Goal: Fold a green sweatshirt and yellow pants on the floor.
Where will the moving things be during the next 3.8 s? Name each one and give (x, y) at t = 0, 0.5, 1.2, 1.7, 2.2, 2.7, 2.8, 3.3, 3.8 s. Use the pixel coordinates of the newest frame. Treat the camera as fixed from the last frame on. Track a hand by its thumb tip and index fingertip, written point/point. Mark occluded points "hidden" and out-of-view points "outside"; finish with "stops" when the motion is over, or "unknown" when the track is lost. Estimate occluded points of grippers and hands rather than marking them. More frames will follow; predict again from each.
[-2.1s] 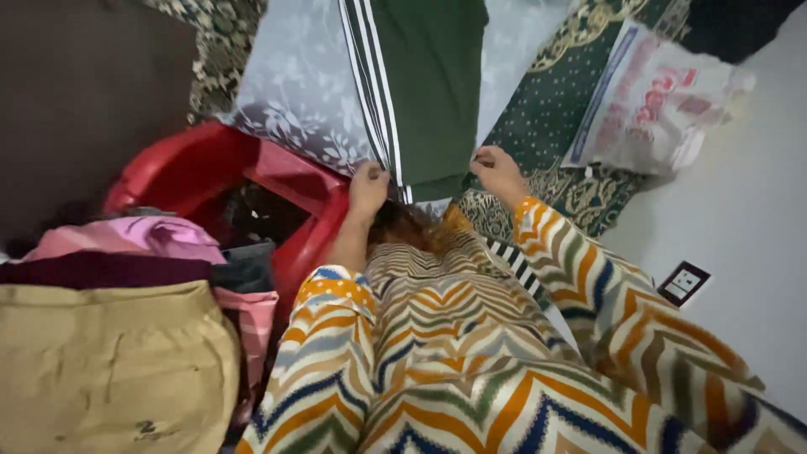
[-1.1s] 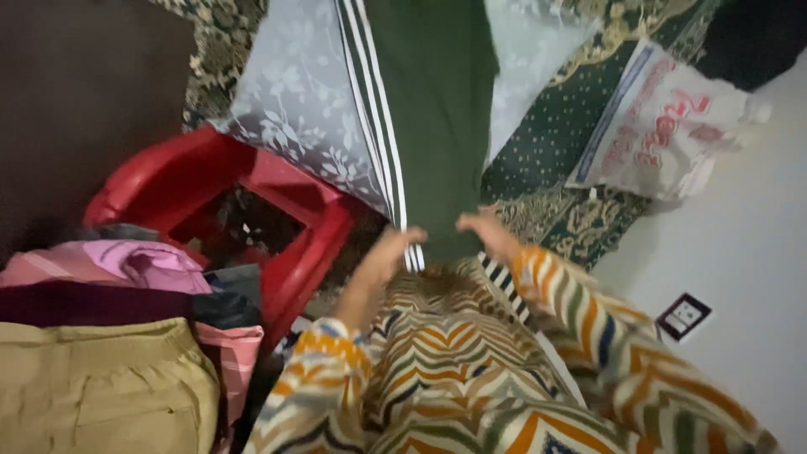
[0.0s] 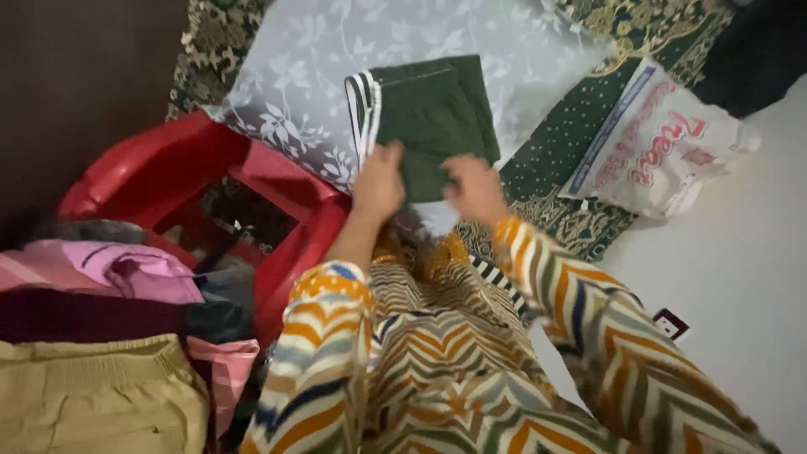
dark green garment with white stripes: (426, 124) (426, 147) (213, 368) outside outside outside outside outside outside
left hand: (392, 168)/(391, 145) (402, 176)/(386, 167) outside outside outside outside outside outside outside
right hand: (456, 181)/(453, 165) (458, 169)/(466, 156) (270, 338)/(257, 337) outside outside outside outside outside outside

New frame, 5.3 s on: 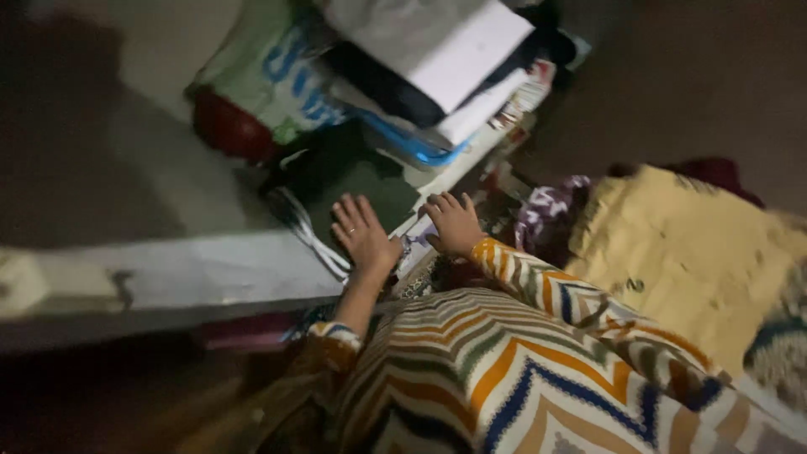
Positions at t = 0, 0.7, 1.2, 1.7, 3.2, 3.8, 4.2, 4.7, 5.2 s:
yellow khaki pants: (687, 265) outside outside outside outside outside outside outside outside
left hand: (400, 239)/(357, 201) outside outside outside outside outside outside outside outside
right hand: (431, 241)/(425, 205) outside outside outside outside outside outside outside outside

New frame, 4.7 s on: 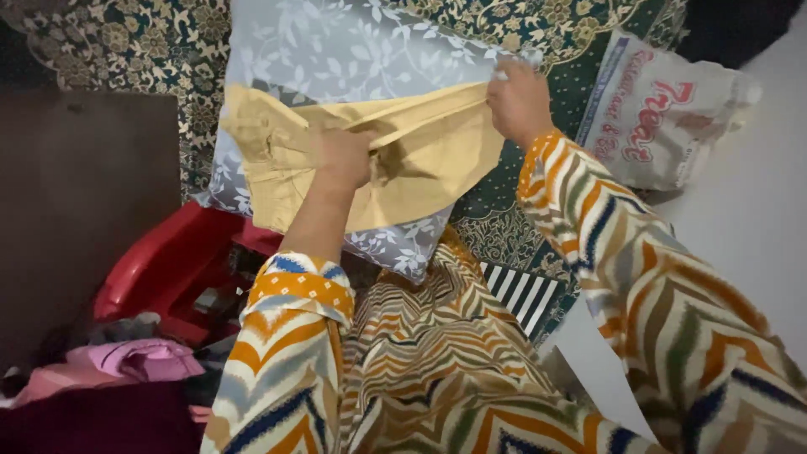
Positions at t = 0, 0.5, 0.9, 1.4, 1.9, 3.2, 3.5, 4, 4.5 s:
yellow khaki pants: (372, 158) (375, 157) (375, 156) (345, 130) (347, 166) (370, 165) (362, 169) (357, 164) (359, 175)
left hand: (361, 156)/(365, 146) (316, 236)/(307, 221) (342, 136)/(333, 117) (302, 156)/(311, 120) (360, 282)/(357, 258) (354, 226)/(358, 231) (354, 223)/(363, 236) (297, 188)/(314, 181) (340, 254)/(342, 258)
right hand: (490, 101)/(493, 97) (496, 157)/(495, 151) (503, 160)/(502, 154) (483, 143)/(481, 136) (488, 207)/(483, 190) (487, 201)/(496, 199) (485, 169)/(488, 177) (480, 158)/(484, 139) (487, 213)/(492, 199)

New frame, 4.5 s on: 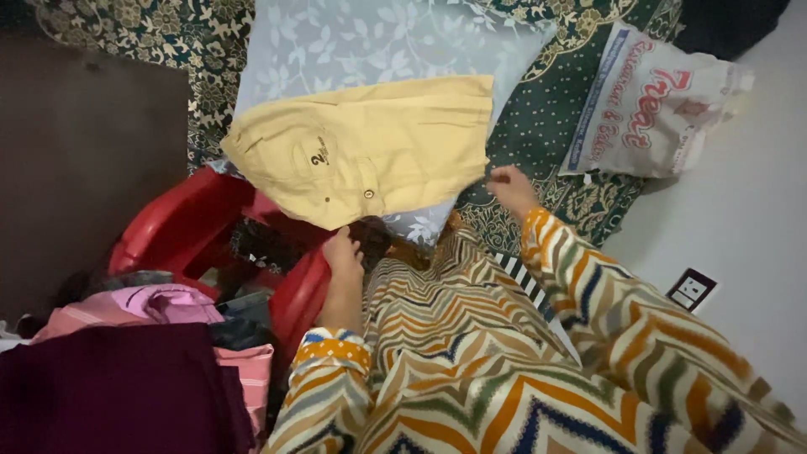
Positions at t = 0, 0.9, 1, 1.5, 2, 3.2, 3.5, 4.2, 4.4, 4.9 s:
yellow khaki pants: (366, 148) (356, 139) (354, 146) (358, 198) (355, 223) (486, 226) (451, 232) (484, 193) (486, 153) (460, 152)
left hand: (346, 222)/(347, 226) (395, 132)/(393, 126) (389, 128)/(390, 120) (373, 186)/(380, 169) (346, 207)/(353, 196) (406, 250)/(409, 235) (360, 262)/(365, 248) (363, 190)/(363, 180) (343, 106)/(347, 104) (347, 109)/(329, 112)
right hand: (485, 183)/(490, 171) (463, 101)/(469, 95) (452, 122)/(463, 116) (428, 220)/(433, 215) (412, 261)/(416, 255) (650, 286)/(676, 288) (604, 294)/(613, 298) (565, 309)/(556, 313) (640, 229)/(653, 211) (509, 343)/(485, 345)

